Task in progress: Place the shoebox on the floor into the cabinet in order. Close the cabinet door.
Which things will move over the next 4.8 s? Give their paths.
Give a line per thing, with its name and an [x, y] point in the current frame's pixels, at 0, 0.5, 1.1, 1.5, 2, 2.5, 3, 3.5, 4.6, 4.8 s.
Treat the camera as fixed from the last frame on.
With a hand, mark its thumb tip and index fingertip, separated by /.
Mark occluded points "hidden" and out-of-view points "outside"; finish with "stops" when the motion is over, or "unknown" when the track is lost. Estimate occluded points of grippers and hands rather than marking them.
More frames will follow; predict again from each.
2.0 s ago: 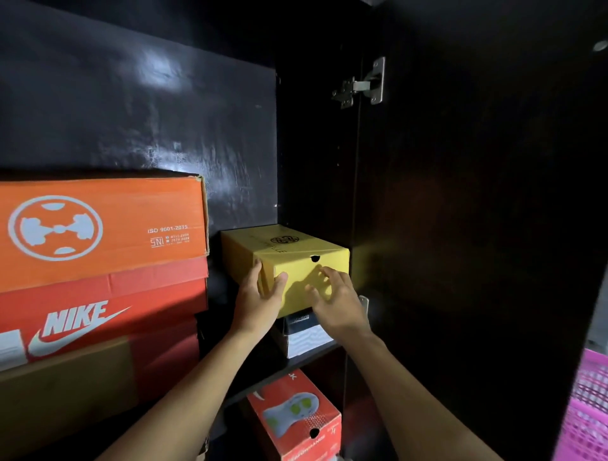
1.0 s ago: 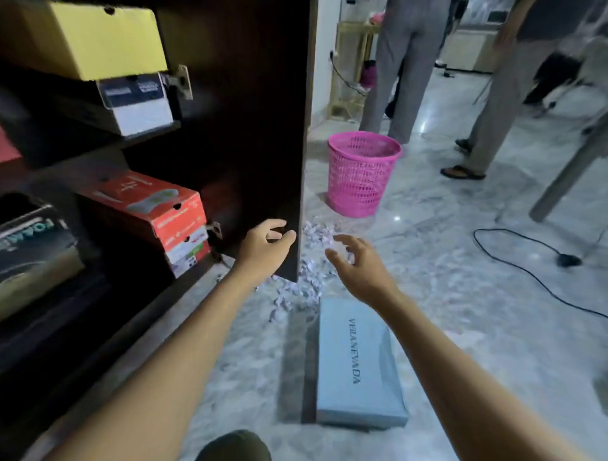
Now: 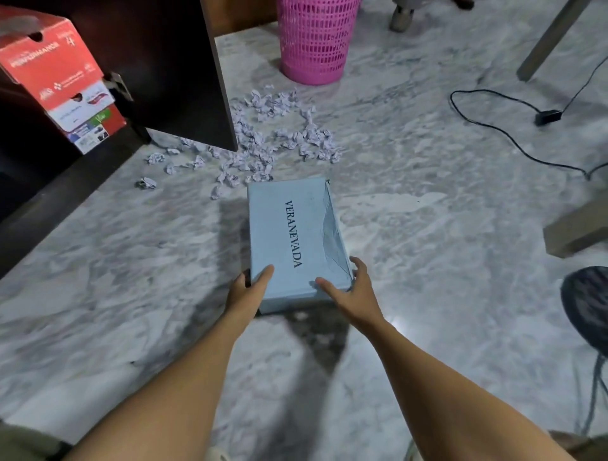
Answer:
light blue shoebox: [296, 241] [267, 217] outside hidden hidden hidden hidden hidden hidden hidden
left hand: [271, 267]/[267, 275] [249, 250]/[241, 253] [67, 91]/[70, 92] outside unknown
right hand: [316, 280]/[347, 257] [292, 274]/[312, 226] [207, 120]/[223, 54] outside unknown

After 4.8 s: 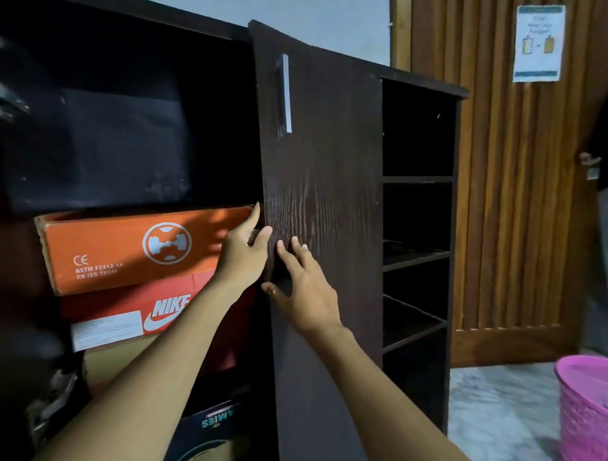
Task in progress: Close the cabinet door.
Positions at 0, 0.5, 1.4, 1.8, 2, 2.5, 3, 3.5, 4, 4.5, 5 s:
dark right cabinet door: [323, 252] [319, 242] [329, 460] stops
dark left cabinet door: hidden hidden outside outside outside [127, 282] [143, 268] [138, 261] outside stops
left hand: [266, 229]/[257, 202] [251, 227]/[245, 209] [61, 247]/[58, 231] unknown
right hand: [265, 281]/[279, 237] [252, 281]/[268, 240] [130, 309]/[122, 304] outside outside [197, 344]/[208, 258] [246, 283]/[247, 247] [240, 287]/[246, 250] [296, 313]/[299, 289] [431, 416]/[433, 398] outside

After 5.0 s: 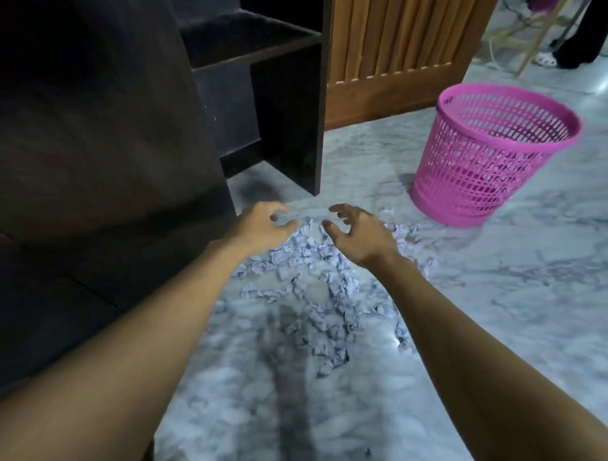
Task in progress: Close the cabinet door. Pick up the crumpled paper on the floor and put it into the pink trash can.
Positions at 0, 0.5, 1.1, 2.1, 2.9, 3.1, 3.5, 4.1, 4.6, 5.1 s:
handful of crumpled paper: [299, 285] [299, 285] [299, 285] [304, 328] [293, 290] [290, 292] [287, 299] [292, 279] [287, 278] [292, 278]
left hand: [297, 222]/[291, 214] [277, 297]/[267, 282] [258, 319]/[237, 299] [283, 343]/[286, 321] [253, 280]/[252, 281] [255, 286]/[259, 281] [269, 282]/[247, 263] [280, 271]/[263, 250] [291, 305]/[283, 259] [284, 278]/[280, 265]
right hand: [324, 219]/[329, 206] [302, 319]/[318, 305] [286, 348]/[320, 322] [299, 337]/[309, 319] [303, 298]/[304, 290] [295, 300]/[298, 296] [288, 315]/[296, 302] [302, 276]/[305, 269] [293, 254]/[290, 246] [289, 281]/[290, 260]

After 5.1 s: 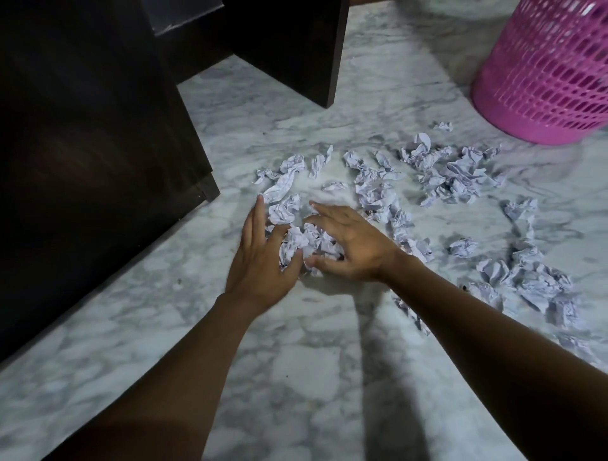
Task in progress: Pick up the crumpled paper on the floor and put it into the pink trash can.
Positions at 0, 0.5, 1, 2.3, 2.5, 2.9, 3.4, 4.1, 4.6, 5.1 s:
handful of crumpled paper: [304, 243] [302, 244] [302, 238] [305, 264] [316, 219] [331, 179] [306, 192] [315, 220] [323, 225] [338, 195]
left hand: [299, 250]/[289, 227] [291, 244]/[282, 221] [288, 248]/[280, 238] [276, 248]/[271, 244] [273, 228]/[261, 230] [298, 168]/[289, 163] [291, 184]/[301, 158] [334, 237]/[320, 167] [334, 205]/[334, 185] [337, 168]/[333, 172]
right hand: [311, 255]/[305, 217] [309, 265]/[305, 227] [324, 241]/[322, 227] [306, 279]/[306, 271] [327, 220]/[326, 207] [371, 161]/[368, 149] [353, 174]/[352, 164] [337, 234]/[335, 179] [342, 213]/[338, 193] [348, 184]/[353, 178]

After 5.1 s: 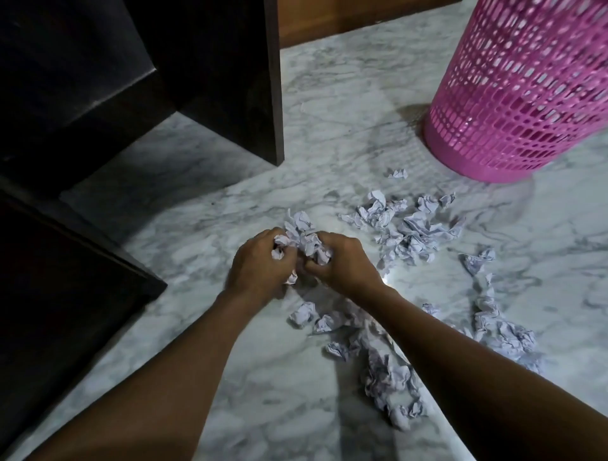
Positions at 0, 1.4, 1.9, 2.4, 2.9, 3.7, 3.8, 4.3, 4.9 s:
pink trash can: [518, 84] [518, 84] [519, 67] [440, 45] [436, 125] stops
handful of crumpled paper: [302, 247] [525, 26] [389, 139] stops
handful of crumpled paper: hidden hidden hidden hidden [428, 371] [436, 361] [438, 360] [436, 358] [414, 347]
left hand: [289, 247]/[285, 251] outside outside outside [479, 196]/[441, 171] [421, 381]/[388, 316] [418, 382]/[386, 311] [450, 423]/[413, 314] [399, 358]/[393, 318]
right hand: [303, 260]/[308, 253] outside [586, 21]/[562, 18] [530, 15]/outside [483, 267]/[492, 243] [444, 366]/[487, 330] [452, 368]/[501, 328] [426, 355]/[437, 297] [422, 332]/[419, 310]

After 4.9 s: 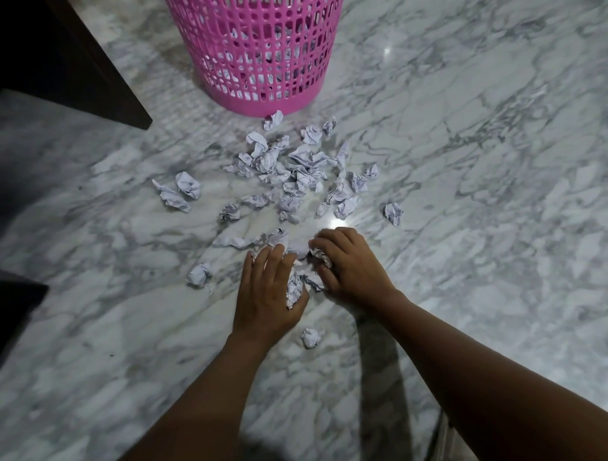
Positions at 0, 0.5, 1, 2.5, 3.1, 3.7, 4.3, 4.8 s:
handful of crumpled paper: [304, 274] [305, 272] [309, 280] [293, 261] [224, 247] [221, 267] [217, 286] [218, 279]
left hand: [301, 287]/[291, 254] [285, 269]/[289, 250] [288, 267]/[292, 251] [280, 263]/[273, 272] [203, 252]/[199, 257] [218, 276]/[214, 267] [206, 260]/[200, 271] [197, 263]/[196, 270]
right hand: [319, 258]/[314, 240] [318, 283]/[311, 251] [325, 281]/[323, 269] [303, 244]/[303, 235] [252, 246]/[245, 228] [236, 254]/[237, 244] [237, 306]/[239, 292] [238, 294]/[239, 284]

